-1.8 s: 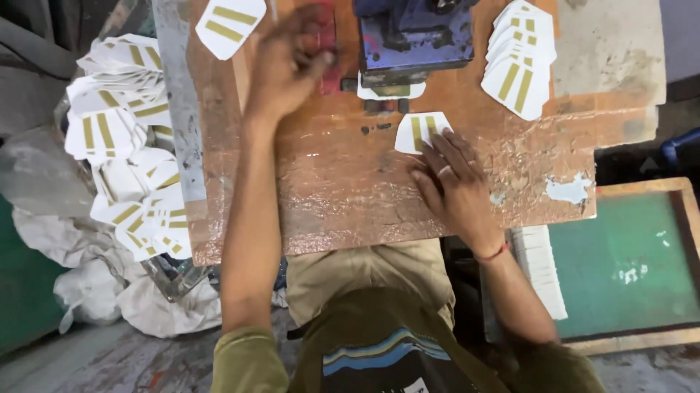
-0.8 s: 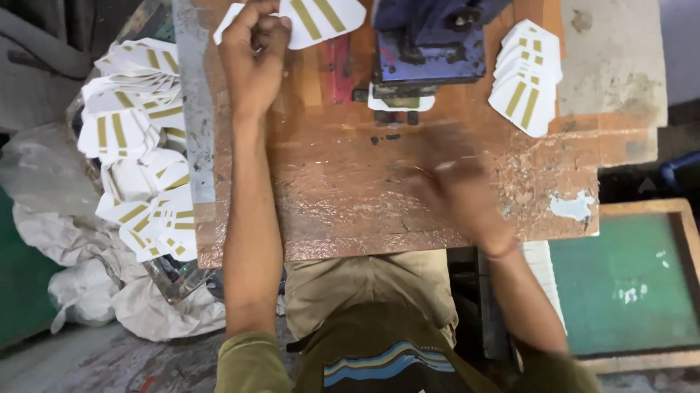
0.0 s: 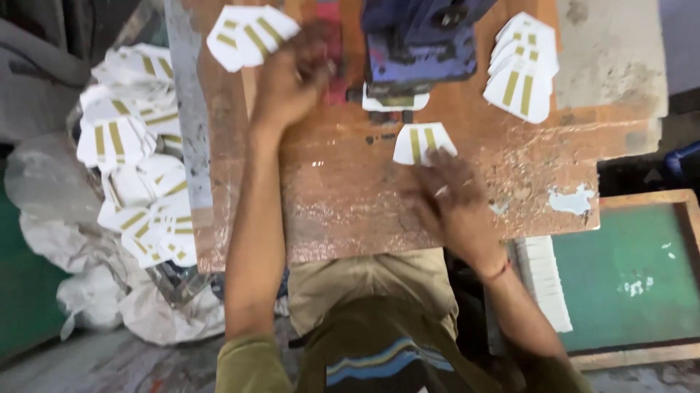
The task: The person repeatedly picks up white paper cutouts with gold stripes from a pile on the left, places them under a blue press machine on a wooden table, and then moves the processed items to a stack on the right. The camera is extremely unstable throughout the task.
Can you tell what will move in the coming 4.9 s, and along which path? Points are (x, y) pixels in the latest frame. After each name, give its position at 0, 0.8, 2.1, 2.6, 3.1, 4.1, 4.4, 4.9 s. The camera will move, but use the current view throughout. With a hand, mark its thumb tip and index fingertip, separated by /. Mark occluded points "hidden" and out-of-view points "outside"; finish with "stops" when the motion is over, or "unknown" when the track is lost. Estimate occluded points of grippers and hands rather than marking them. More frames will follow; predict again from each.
white cutout with gold stripes: (395, 98) (310, 21) (273, 36) hidden hidden hidden hidden hidden
white cutout with gold stripes: (423, 144) (396, 97) (378, 84) (302, 23) (293, 28) hidden hidden hidden
white cutout with gold stripes: (518, 92) (518, 92) (448, 96) (396, 99) (396, 99) (317, 27) (311, 19) (282, 19)
white cutout with gold stripes: hidden hidden (516, 97) (516, 97) (510, 96) (398, 95) stops
left hand: (330, 65)/(330, 31) (270, 22)/(272, 8) (351, 74)/(356, 56) (265, 31)/(265, 16) (257, 31)/(256, 17) (286, 29)/(286, 10) (277, 24)/(277, 9) (248, 25)/(238, 17)
right hand: (408, 199)/(417, 163) (368, 170)/(374, 122) (409, 165)/(425, 112) (375, 186)/(380, 134) (527, 109)/(526, 109) (370, 164)/(376, 117) (388, 178)/(394, 157) (512, 115)/(511, 110)

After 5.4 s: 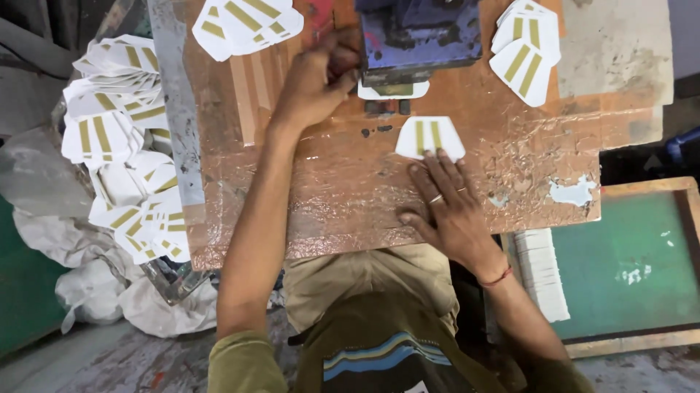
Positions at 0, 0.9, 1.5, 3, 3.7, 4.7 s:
white cutout with gold stripes: (394, 86) (296, 12) hidden hidden hidden hidden
white cutout with gold stripes: (429, 138) (392, 84) (392, 84) (245, 14) (237, 28) hidden
white cutout with gold stripes: (522, 71) (519, 68) (416, 136) (392, 87) (398, 82) (296, 8)
white cutout with gold stripes: hidden hidden (525, 35) (514, 67) (447, 134) (393, 90)
left hand: (354, 79)/(357, 57) (254, 14)/(256, 13) (289, 30)/(278, 12) (254, 50)/(249, 24) (360, 76)/(369, 64) (261, 11)/(256, 0)
right hand: (403, 217)/(411, 168) (511, 101)/(519, 67) (415, 180)/(421, 151) (512, 92)/(513, 75) (413, 206)/(428, 155) (504, 119)/(507, 103)

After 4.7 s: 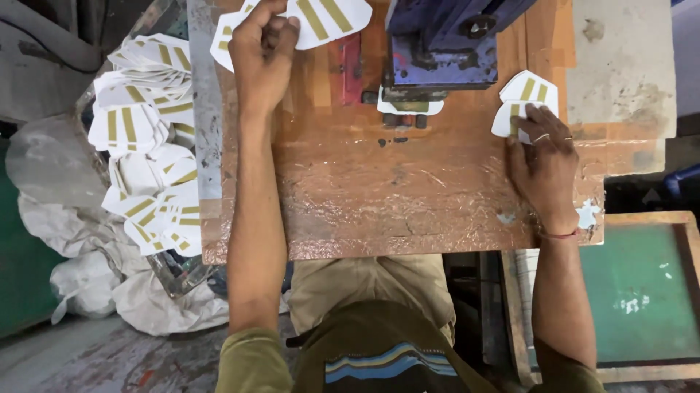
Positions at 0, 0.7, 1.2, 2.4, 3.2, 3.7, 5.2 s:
white cutout with gold stripes: (327, 17) (289, 21) hidden hidden hidden hidden hidden
white cutout with gold stripes: (410, 102) (410, 98) (290, 24) (280, 30) hidden hidden hidden
white cutout with gold stripes: (521, 121) (449, 151) (414, 94) (410, 98) (313, 21) (313, 18) (282, 23)
white cutout with gold stripes: (532, 92) (532, 92) (532, 92) (450, 147) (418, 97) (414, 96) (358, 42)
white cutout with gold stripes: hidden hidden hidden (535, 95) (535, 95) (535, 95) (430, 94)
small bunch of gold-striped white cutouts: (241, 35) (241, 35) (273, 20) (258, 23) stops
left hand: (294, 18)/(291, 7) (374, 83)/(384, 48) (257, 21)/outside (365, 83)/(370, 34) (280, 30)/(279, 14) (275, 34)/(274, 18) (332, 46)/(339, 30)
right hand: (516, 137)/(520, 122) (415, 224)/(430, 177) (372, 160)/(380, 115) (407, 226)/(422, 177) (387, 163)/(405, 131) (378, 168)/(393, 137) (393, 161)/(409, 109)

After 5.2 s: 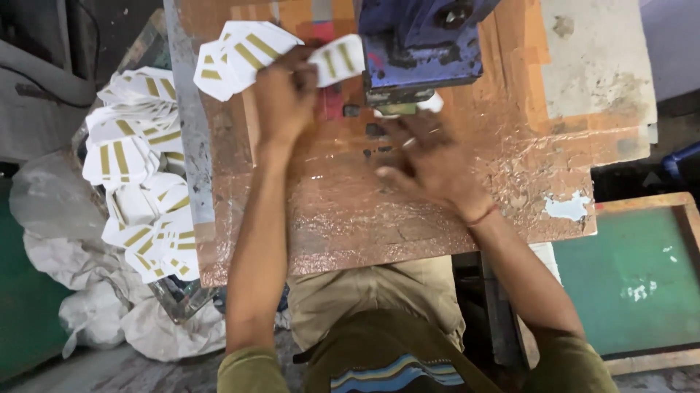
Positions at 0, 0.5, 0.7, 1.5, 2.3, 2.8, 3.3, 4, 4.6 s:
white cutout with gold stripes: (336, 60) (295, 29) (293, 29) (250, 45) hidden hidden hidden hidden hidden
white cutout with gold stripes: (409, 104) (390, 108) (390, 108) (390, 108) (270, 55) (242, 69) (158, 91) (139, 160) hidden
small bunch of gold-striped white cutouts: (241, 59) (241, 59) (241, 59) (241, 59) (252, 55) (226, 69) (131, 98) (116, 163) (147, 192)
left hand: (311, 66)/(316, 50) (259, 44)/(257, 28) (258, 44)/(255, 27) (312, 71)/(308, 47) (249, 53)/(203, 31) (221, 71)/(213, 52) (130, 96)/(114, 71) (121, 163)/(108, 147) (194, 197)/(161, 178)
right hand: (380, 172)/(391, 120) (374, 235)/(375, 188) (378, 234)/(381, 204) (384, 230)/(385, 207) (385, 227)/(385, 206) (389, 225)/(387, 210) stops

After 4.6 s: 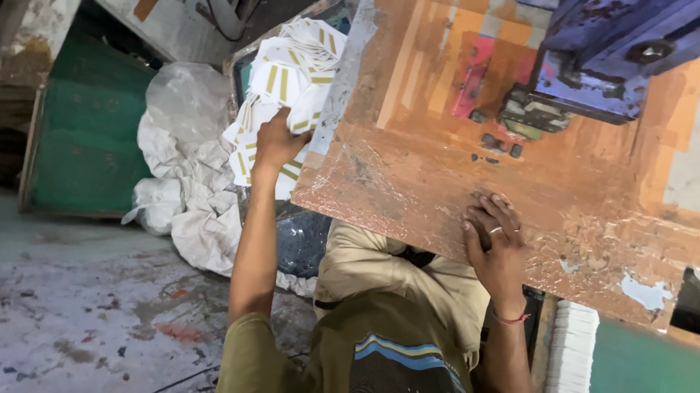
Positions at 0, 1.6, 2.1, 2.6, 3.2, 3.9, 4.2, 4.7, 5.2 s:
thick stack of white cutouts: hidden outside outside outside outside (625, 220) (643, 209) (659, 213) (626, 223)
left hand: (312, 134)/(297, 109) (371, 165)/(366, 147) unknown
right hand: (469, 223)/(473, 213) (466, 279)/(476, 266) outside (574, 385)/outside outside (597, 224)/(662, 200) (615, 205)/(681, 193) (657, 260)/(671, 240) (575, 259)/(649, 189)

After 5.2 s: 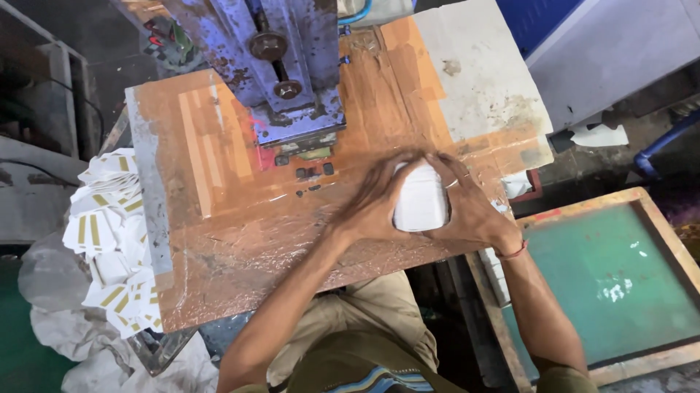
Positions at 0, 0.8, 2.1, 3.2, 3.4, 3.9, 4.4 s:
thick stack of white cutouts: (420, 196) (380, 53) (387, 57) (395, 116) stops
white cutout with gold stripes: hidden hidden (399, 94) (415, 141) (384, 180) (323, 158) (315, 159)
left hand: (416, 244)/(420, 158) (405, 148)/(370, 100) (412, 121)/(369, 61) (220, 148)/(203, 126) (244, 128)/(233, 108) (244, 135)/(237, 115) (256, 142)/(241, 118)
right hand: (421, 235)/(430, 154) (386, 97)/(394, 14) (406, 92)/(414, 55) (417, 159)/(420, 161) (379, 213)/(384, 201) (311, 219)/(309, 177) (294, 216)/(294, 179)

